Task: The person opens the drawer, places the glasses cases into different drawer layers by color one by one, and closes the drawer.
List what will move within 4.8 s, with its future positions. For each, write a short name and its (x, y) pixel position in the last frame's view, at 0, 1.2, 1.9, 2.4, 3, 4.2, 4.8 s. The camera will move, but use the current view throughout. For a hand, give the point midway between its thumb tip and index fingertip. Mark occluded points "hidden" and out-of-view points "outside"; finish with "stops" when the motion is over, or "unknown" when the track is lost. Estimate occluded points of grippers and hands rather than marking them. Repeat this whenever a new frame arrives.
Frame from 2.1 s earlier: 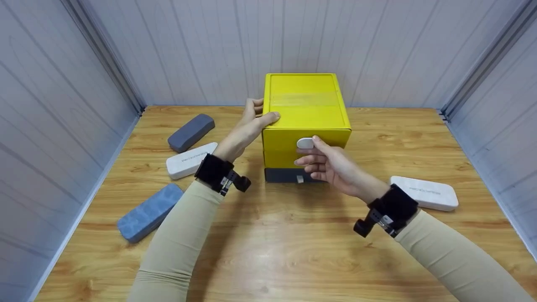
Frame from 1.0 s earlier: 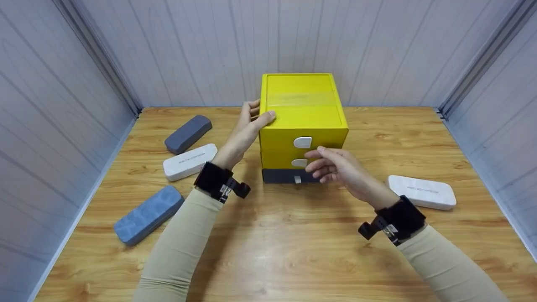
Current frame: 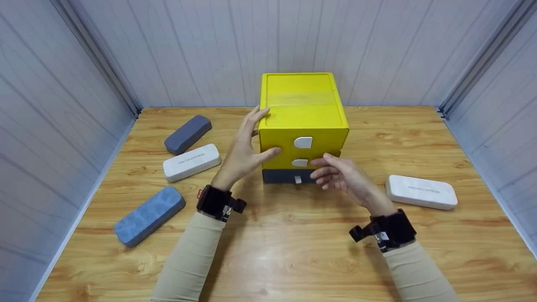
yellow drawer with white handle: (299, 160) (299, 160) (299, 160) (299, 160) (301, 162) (302, 171) (303, 175)

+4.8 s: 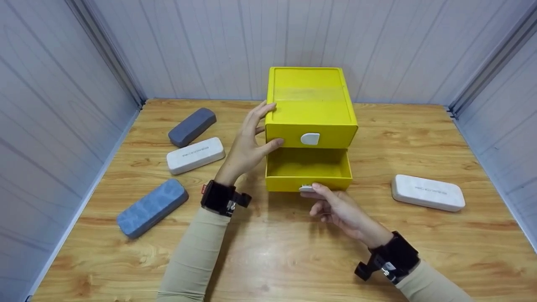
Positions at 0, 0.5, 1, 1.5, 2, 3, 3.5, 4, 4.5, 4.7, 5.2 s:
yellow drawer with white handle: (308, 172) (308, 175) (308, 177) (309, 180) stops
right hand: (305, 188) (305, 195) (305, 202) (306, 207) (305, 212) (312, 222) (379, 214) (412, 179) (416, 188) (417, 191) (419, 194)

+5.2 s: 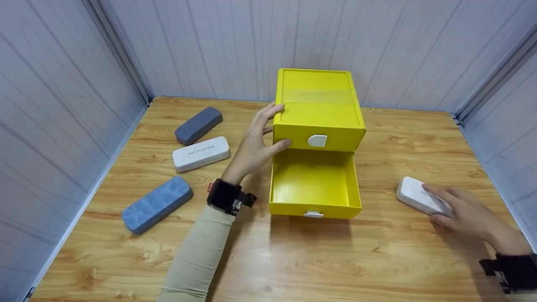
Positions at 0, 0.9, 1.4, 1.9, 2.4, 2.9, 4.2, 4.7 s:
white glasses case: (429, 199) (425, 203) (419, 185) (395, 177) (368, 180) (352, 181) (330, 173) (330, 173)
right hand: (424, 200) (423, 203) (415, 185) (393, 179) (367, 183) (351, 182) (331, 174) (328, 168)

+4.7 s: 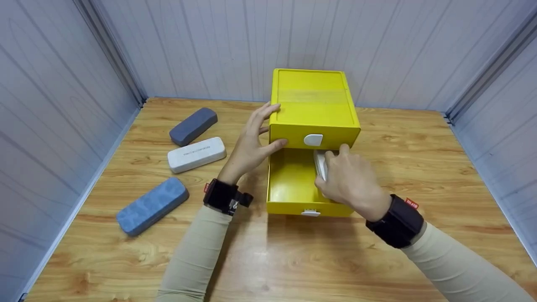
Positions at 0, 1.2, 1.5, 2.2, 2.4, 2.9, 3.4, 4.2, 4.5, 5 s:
left hand: (280, 121) (280, 121) (280, 122) (280, 121) (280, 121) (280, 121) (280, 122) (265, 123) (240, 125) (219, 135)
right hand: (324, 166) (322, 173) (328, 176) (323, 199) (325, 206) (324, 223) (309, 228) (316, 224) (337, 195) (343, 127)

